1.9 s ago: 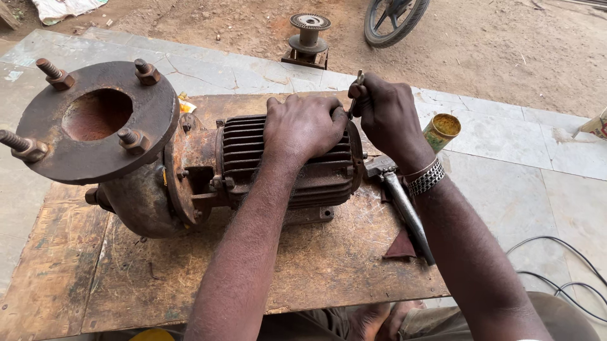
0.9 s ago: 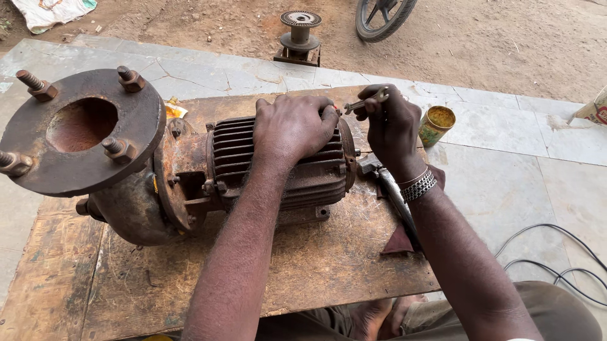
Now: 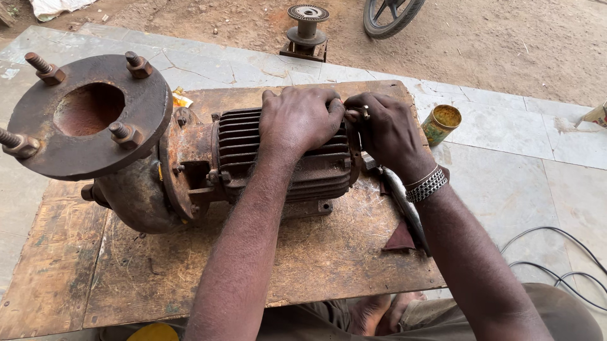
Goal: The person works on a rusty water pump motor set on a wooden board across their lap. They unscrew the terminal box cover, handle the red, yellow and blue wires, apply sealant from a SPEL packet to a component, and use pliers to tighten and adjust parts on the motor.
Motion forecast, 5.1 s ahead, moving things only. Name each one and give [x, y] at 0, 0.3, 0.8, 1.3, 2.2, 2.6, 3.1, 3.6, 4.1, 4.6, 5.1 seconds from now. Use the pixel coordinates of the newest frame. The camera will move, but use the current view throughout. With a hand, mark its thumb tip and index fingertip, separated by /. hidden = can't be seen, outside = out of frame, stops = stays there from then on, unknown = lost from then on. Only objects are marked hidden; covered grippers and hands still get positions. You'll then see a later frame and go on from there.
small silver open-ended wrench: [363, 114] [365, 109] [358, 86] [383, 78] [360, 124] [395, 179] [399, 179] [399, 179] [399, 181] [396, 182] [395, 184]
left hand: [341, 105]/[332, 106] [340, 105]/[334, 102] [343, 103]/[344, 106] [341, 106]/[340, 101] [333, 106]/[336, 107] [332, 106]/[335, 99] [313, 102]/[311, 89] [320, 90]/[319, 71] [326, 92]/[334, 58] [325, 92]/[322, 76] [335, 95]/[322, 80]
right hand: [346, 113]/[349, 107] [354, 110]/[357, 102] [355, 64]/[355, 83] [396, 59]/[380, 76] [358, 131]/[361, 130] [384, 183]/[389, 178] [393, 184]/[395, 173] [392, 187]/[394, 177] [390, 189]/[394, 180] [388, 189]/[393, 180] [389, 193]/[397, 183]

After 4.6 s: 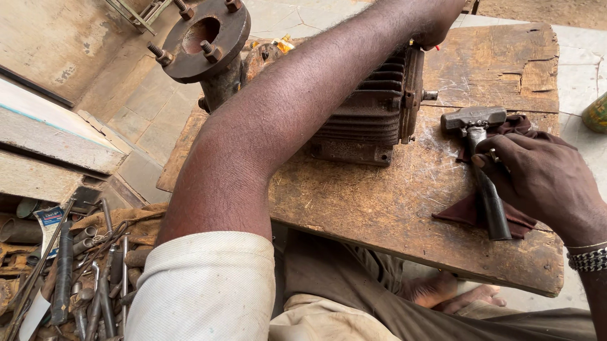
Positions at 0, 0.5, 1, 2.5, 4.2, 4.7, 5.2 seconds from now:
small silver open-ended wrench: [493, 156] [487, 157] [484, 160] [465, 52] [382, 191] stops
left hand: [429, 41]/[429, 21] [440, 44]/[428, 27] [515, 14]/[492, 10] [255, 5]/[250, 17] unknown
right hand: [479, 162]/[491, 155] [474, 165]/[491, 157] [470, 166]/[488, 160] [453, 44]/[434, 61] [378, 191]/[382, 185] [373, 188]/[382, 185] [372, 185]/[378, 193]

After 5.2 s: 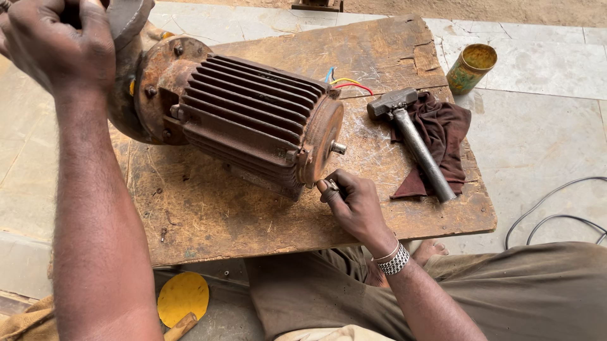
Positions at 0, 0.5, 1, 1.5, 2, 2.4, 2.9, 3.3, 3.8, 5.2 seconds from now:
rusty water pump motor: [194, 97] [186, 98] [183, 95] [177, 96] [168, 97] [172, 95] [179, 95] [186, 98] [192, 97] [206, 102]
small silver open-ended wrench: [333, 186] [327, 193] [324, 188] [359, 148] [343, 139] [340, 142] [336, 137] [343, 132] [354, 134] [397, 66]
small rusty bolt: [319, 185] [307, 188] [303, 188] [339, 144] [323, 139] [324, 139] hidden hidden hidden hidden
left hand: [86, 0]/[80, 10] [69, 7]/[77, 21] [66, 8]/[72, 25] [72, 13]/[88, 16] [70, 27]/[87, 29] [68, 16]/[90, 18] [64, 12]/[89, 12] [70, 14]/[86, 12] [78, 12]/[90, 19] [111, 2]/outside
right hand: [319, 185]/[327, 191] [311, 191]/[318, 189] [307, 194]/[317, 190] [343, 151]/[348, 148] [325, 142]/[330, 139] [328, 141]/[329, 139] [330, 136]/[332, 149] [337, 128]/[340, 153] [345, 132]/[344, 155] [386, 58]/[371, 77]

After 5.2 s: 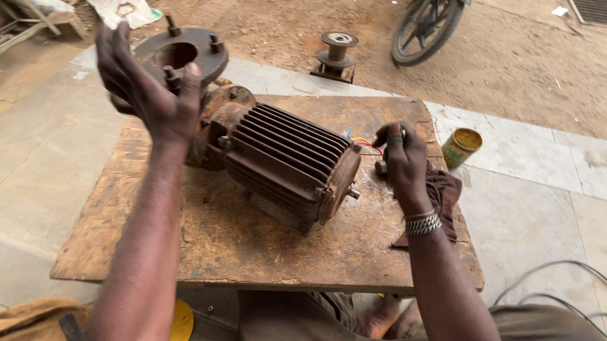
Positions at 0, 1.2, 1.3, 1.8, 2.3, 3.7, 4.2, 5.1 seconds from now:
rusty water pump motor: [247, 137] [291, 111] [291, 111] [282, 111] [287, 108] [285, 113] stops
small silver open-ended wrench: [402, 134] [392, 134] [394, 123] [262, 122] [311, 143] hidden [355, 194] [355, 194]
yellow and white SPEL packet: hidden [200, 113] [200, 113] [200, 113] [200, 113] [200, 113] [200, 113] [213, 102]
small rusty bolt: hidden hidden hidden hidden hidden [223, 231] [296, 233] [316, 225]
left hand: [189, 52]/[119, 16] [232, 106]/[222, 79] [206, 144]/[201, 133] [258, 220]/[254, 219] [253, 218]/[247, 215] [220, 231]/[232, 238] [295, 241]/[301, 235] [222, 101]/[202, 88]
right hand: [394, 127]/[379, 140] [377, 118]/[362, 120] [362, 105]/[357, 112] [239, 110]/[246, 111] [284, 125]/[296, 138] [331, 197]/[329, 181] [308, 242]/[298, 232] [430, 245]/[427, 238]

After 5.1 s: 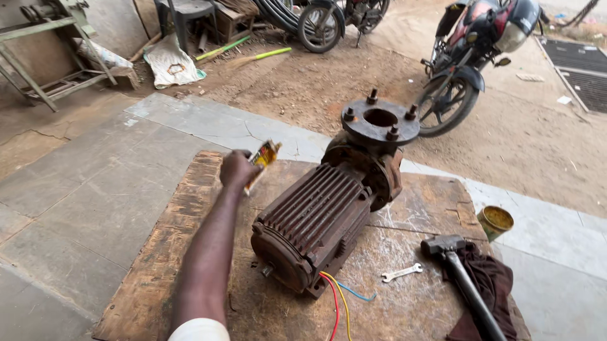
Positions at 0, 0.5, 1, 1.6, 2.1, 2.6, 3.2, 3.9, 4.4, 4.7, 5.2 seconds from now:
yellow and white SPEL packet: [260, 163] [305, 269] [334, 294] [272, 252] [174, 250] [189, 253] stops
small rusty bolt: [376, 309] [395, 307] [389, 310] [402, 298] [387, 283] [364, 290] [369, 309] [363, 310] [368, 308] [375, 312] [383, 317]
left hand: [268, 162]/[250, 149] [276, 263]/[287, 249] [300, 287]/[315, 269] [257, 257]/[263, 240] [170, 247]/[155, 240] [335, 333]/[328, 317] [365, 318]/[362, 306] [361, 318]/[360, 309] [365, 322]/[363, 309] [371, 321]/[372, 309] [374, 324]/[373, 310]
right hand: [474, 335]/[470, 325] [408, 318]/[416, 307] [397, 321]/[406, 308] [428, 310]/[419, 295] [404, 294]/[392, 277] [373, 295]/[367, 286] [393, 314]/[382, 307] [375, 322]/[370, 313] [369, 325]/[377, 301] [375, 320]/[383, 313] [381, 321]/[391, 318]

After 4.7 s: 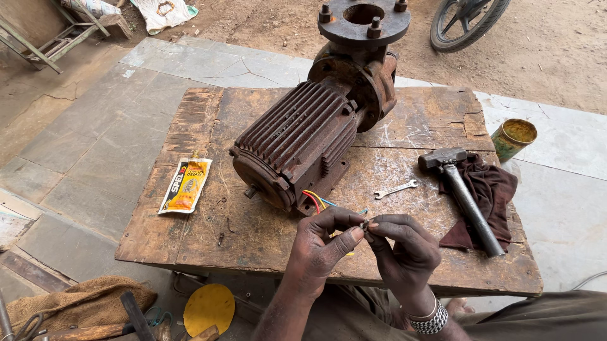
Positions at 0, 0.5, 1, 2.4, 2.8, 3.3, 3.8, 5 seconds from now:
small rusty bolt: [365, 225] [373, 229] [358, 220] [290, 213] [289, 210] [278, 216] [282, 215] [273, 214]
left hand: [360, 233]/[363, 223] [363, 236]/[365, 224] [352, 231]/[350, 222] [285, 224]/[282, 218] [287, 215]/[281, 211] [277, 220]/[270, 216] [280, 218]/[270, 215] [273, 215]/[267, 216]
right hand: [366, 233]/[372, 226] [369, 232]/[378, 229] [377, 230]/[374, 204] [383, 196]/[375, 167] [405, 215]/[394, 186] [412, 228]/[400, 205] [409, 231]/[399, 210] [405, 234]/[397, 215]

